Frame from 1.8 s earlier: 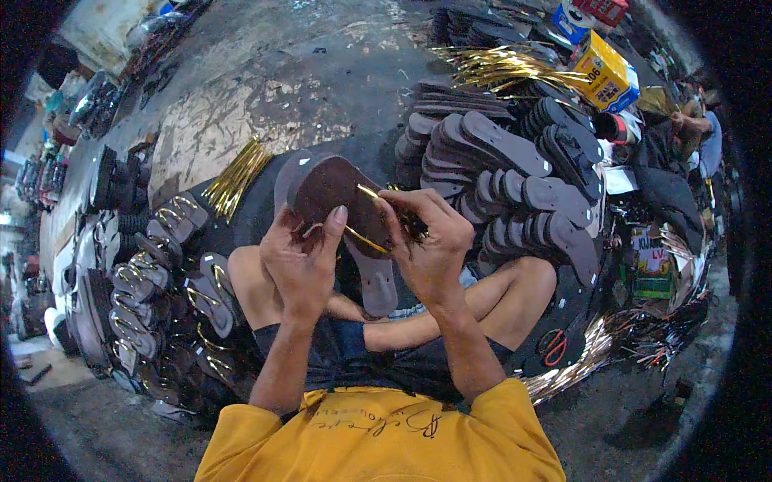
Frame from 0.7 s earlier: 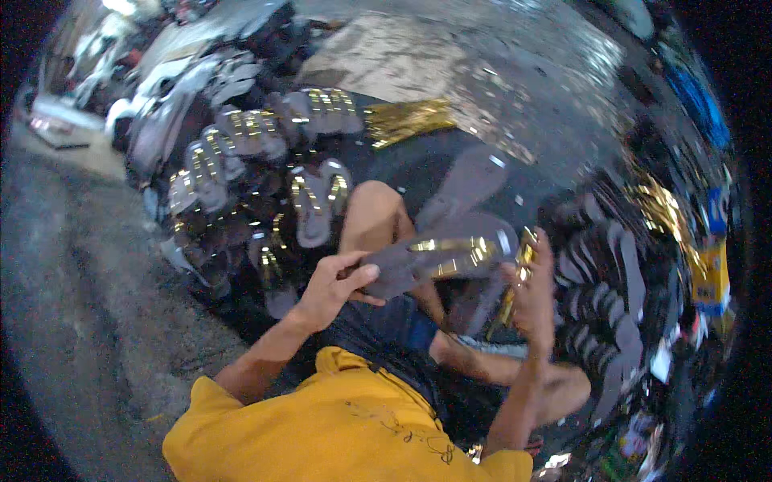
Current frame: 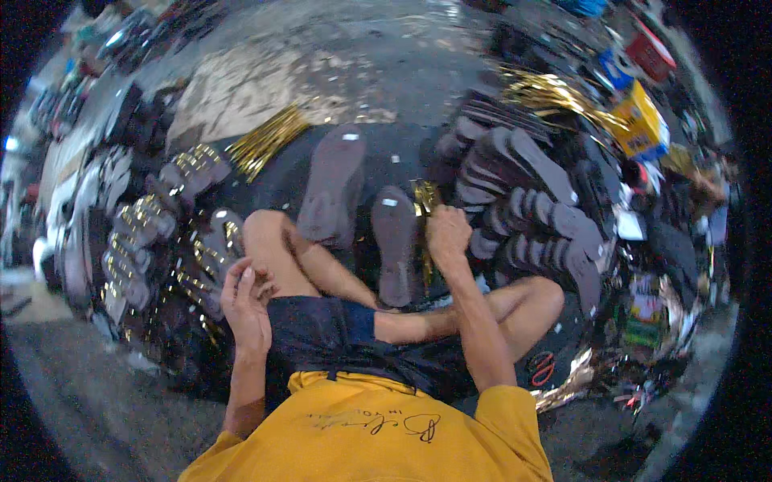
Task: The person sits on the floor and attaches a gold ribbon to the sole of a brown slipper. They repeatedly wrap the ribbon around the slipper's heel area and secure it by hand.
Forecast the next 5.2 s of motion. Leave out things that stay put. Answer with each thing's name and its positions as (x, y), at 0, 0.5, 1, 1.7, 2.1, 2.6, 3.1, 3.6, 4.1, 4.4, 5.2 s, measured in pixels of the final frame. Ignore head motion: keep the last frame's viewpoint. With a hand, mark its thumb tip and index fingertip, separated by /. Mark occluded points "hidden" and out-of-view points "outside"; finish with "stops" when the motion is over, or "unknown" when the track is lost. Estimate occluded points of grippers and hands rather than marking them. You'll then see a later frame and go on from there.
brown slipper sole: (332, 184) (332, 184) (332, 184) (332, 184) (332, 184) (331, 183) (389, 218) (400, 208) (407, 210) (410, 214) (425, 231)
gold ribbon strap: (427, 205) (457, 210) (466, 231) (430, 215) (467, 251) (480, 230) (442, 207) (432, 220) (435, 229) (438, 233) (424, 208)
left hand: (247, 270)/(249, 260) (455, 207)/(451, 187) (470, 209)/(468, 201) (425, 222)/(429, 210) (401, 213)/(407, 213) (351, 173)/(320, 137) (401, 199)/(379, 157) (400, 220)/(398, 188) (400, 231)/(413, 187) (399, 238)/(414, 194) (413, 251)/(440, 204)
right hand: (436, 217)/(439, 218) (457, 216)/(458, 212) (465, 228)/(463, 225) (435, 231)/(436, 218) (423, 236)/(425, 217) (417, 205)/(428, 200) (448, 207)/(450, 203) (424, 218)/(434, 209) (419, 218)/(428, 206) (430, 229)/(437, 211) (434, 244)/(439, 230)

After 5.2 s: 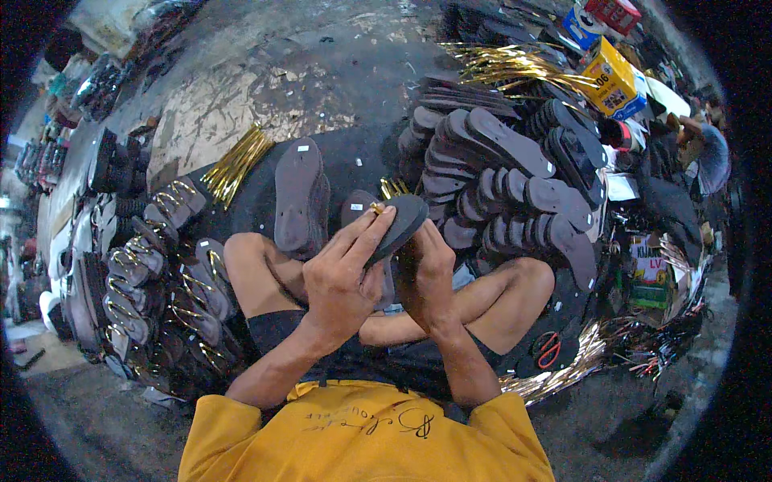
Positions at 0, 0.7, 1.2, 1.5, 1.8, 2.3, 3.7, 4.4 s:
brown slipper sole: (384, 234) (326, 193) (353, 177) (361, 175) (373, 178) (371, 197) (311, 209) (182, 329)
gold ribbon strap: (378, 211) (387, 184) (413, 152) (413, 151) (420, 156) (410, 176) (329, 212) (173, 320)
left hand: (374, 256)/(387, 205) (333, 248)/(313, 203) (350, 230)/(345, 212) (362, 234)/(352, 213) (370, 234)/(355, 209) (351, 242)/(355, 216) (279, 214)/(270, 200) (209, 348)/(210, 344)
right hand: (398, 245)/(399, 229) (420, 221)/(418, 200) (391, 224)/(393, 213) (384, 229)/(391, 220) (387, 224)/(391, 217) (392, 232)/(395, 216) (371, 226)/(398, 187) (405, 207)/(414, 199)

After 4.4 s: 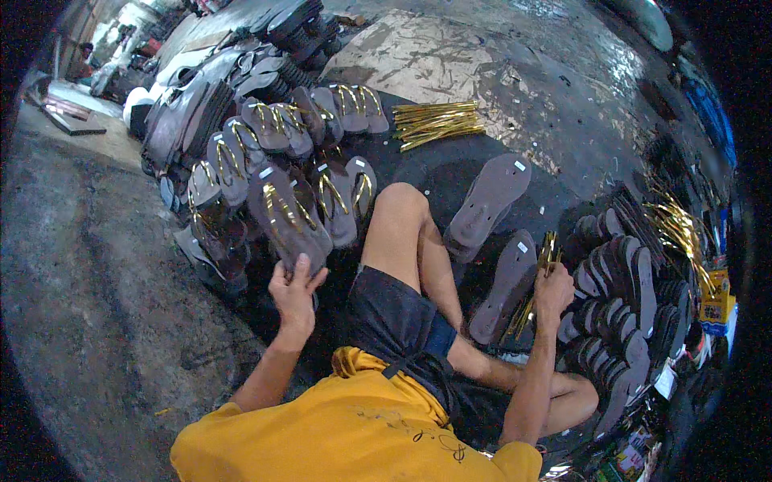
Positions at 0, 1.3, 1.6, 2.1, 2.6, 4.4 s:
brown slipper sole: (489, 202) (489, 202) (489, 202) (489, 202) (494, 203) (552, 291)
gold ribbon strap: (549, 255) (569, 288) (563, 316) (590, 339) (580, 291) (546, 298)
left hand: (301, 256)/(302, 252) (563, 294)/(571, 278) (549, 282)/(551, 277) (511, 277)/(508, 224) (503, 200)/(499, 151) (523, 296)/(562, 274)
right hand: (543, 269)/(552, 269) (561, 302)/(574, 291) (555, 306)/(568, 294) (567, 293)/(574, 293) (578, 299)/(582, 290) (538, 309)/(551, 292)

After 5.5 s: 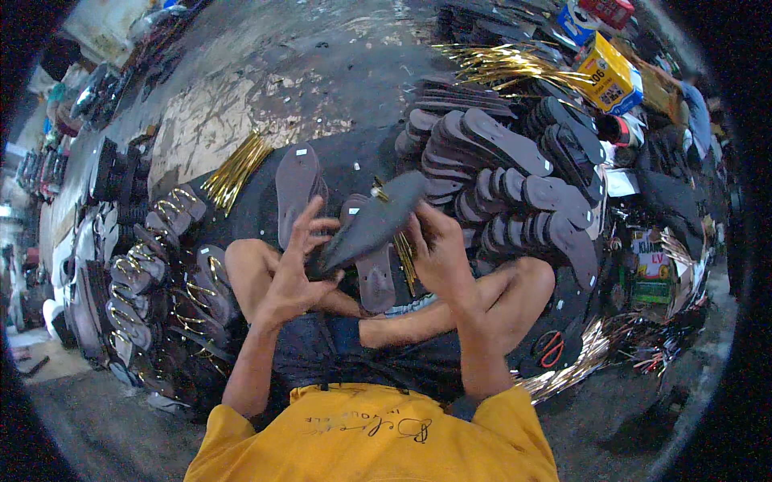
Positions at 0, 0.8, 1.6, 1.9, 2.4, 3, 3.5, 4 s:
brown slipper sole: (368, 224) (337, 184) (373, 201) (354, 209) (331, 202) (336, 220) (309, 226) (205, 251)
gold ribbon strap: (381, 193) (395, 154) (376, 175) (403, 200) (359, 224) (360, 228) (328, 229) (196, 238)
left hand: (340, 272)/(339, 217) (345, 232)/(345, 215) (350, 240)/(360, 222) (336, 254)/(327, 218) (332, 210)/(316, 190) (342, 230)/(335, 204) (273, 238)/(258, 221) (216, 270)/(224, 268)
right hand: (402, 221)/(397, 204) (382, 222)/(383, 212) (393, 240)/(380, 237) (424, 212)/(432, 192) (378, 211)/(381, 199) (374, 215)/(374, 199) (374, 223)/(390, 193) (413, 203)/(419, 192)

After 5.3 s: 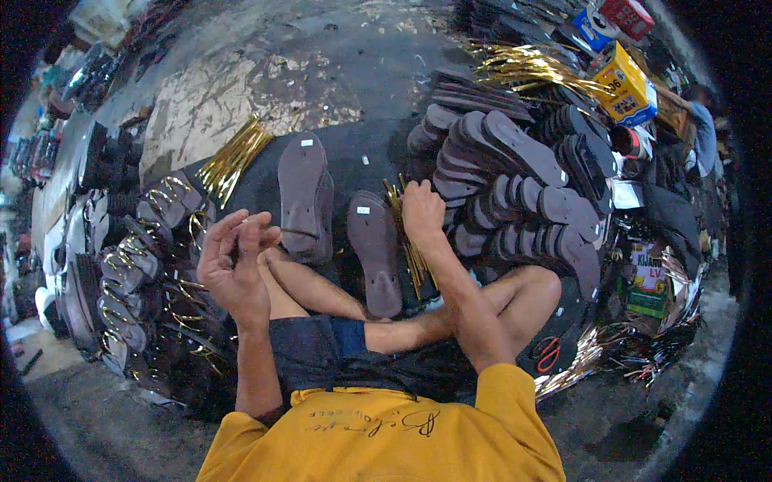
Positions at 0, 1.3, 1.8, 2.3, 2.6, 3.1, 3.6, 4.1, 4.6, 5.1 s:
brown slipper sole: (302, 190) (302, 190) (302, 195) (355, 223) (354, 222) (368, 231) (374, 238) (362, 228) (323, 198) (324, 185)
gold ribbon strap: (405, 199) (453, 247) (463, 247) (388, 214) (390, 226) (399, 232) (391, 240) (403, 224) (394, 178) (386, 159)
left hand: (254, 223)/(246, 212) (362, 216)/(364, 205) (318, 181)/(286, 152) (353, 216)/(338, 192) (352, 231)/(345, 204) (360, 247)/(361, 203) (364, 252)/(372, 209) (343, 280)/(337, 226) (330, 247)/(319, 222) (342, 242)/(336, 217)
right hand: (411, 195)/(412, 195) (394, 235)/(403, 228) (416, 228)/(429, 221) (391, 212)/(396, 205) (380, 222)/(391, 209) (388, 237)/(386, 213) (403, 246)/(394, 232) (411, 219)/(409, 207) (398, 227)/(400, 213) (374, 234)/(378, 226)

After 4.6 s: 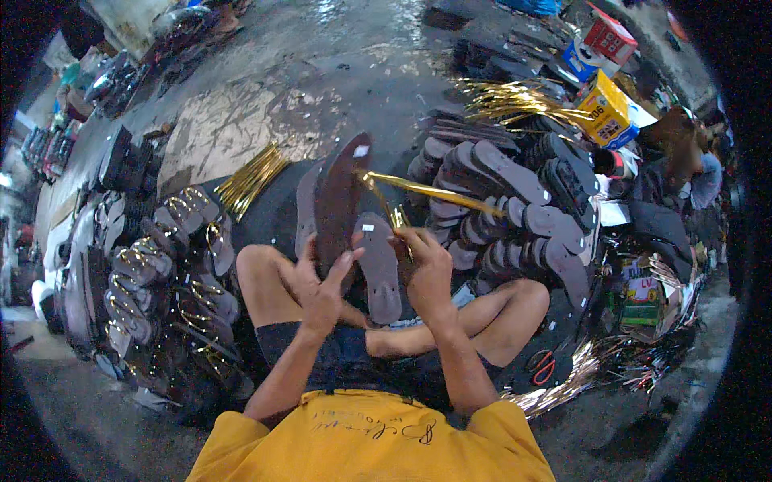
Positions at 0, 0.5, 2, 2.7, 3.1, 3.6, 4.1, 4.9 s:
brown slipper sole: (340, 205) (343, 194) (323, 219) (330, 239) (315, 246) (204, 268) (207, 262) (207, 262)
gold ribbon strap: (398, 193) (393, 177) (350, 237) (355, 230) (334, 246) (199, 259) (203, 254) (203, 254)
gold ribbon strap: hidden hidden hidden hidden hidden (407, 221) (405, 227) (407, 249)
left hand: (342, 250)/(333, 229) (353, 245)/(348, 227) (328, 224)/(313, 209) (343, 247)/(329, 222) (281, 256)/(272, 245) (215, 290)/(227, 285) (241, 284)/(244, 273) (374, 232)/(374, 225)
right hand: (400, 238)/(402, 227) (380, 242)/(383, 236) (367, 224)/(371, 215) (364, 232)/(367, 221) (371, 239)/(392, 204) (415, 232)/(422, 219) (410, 235)/(416, 233) (411, 241)/(409, 227)

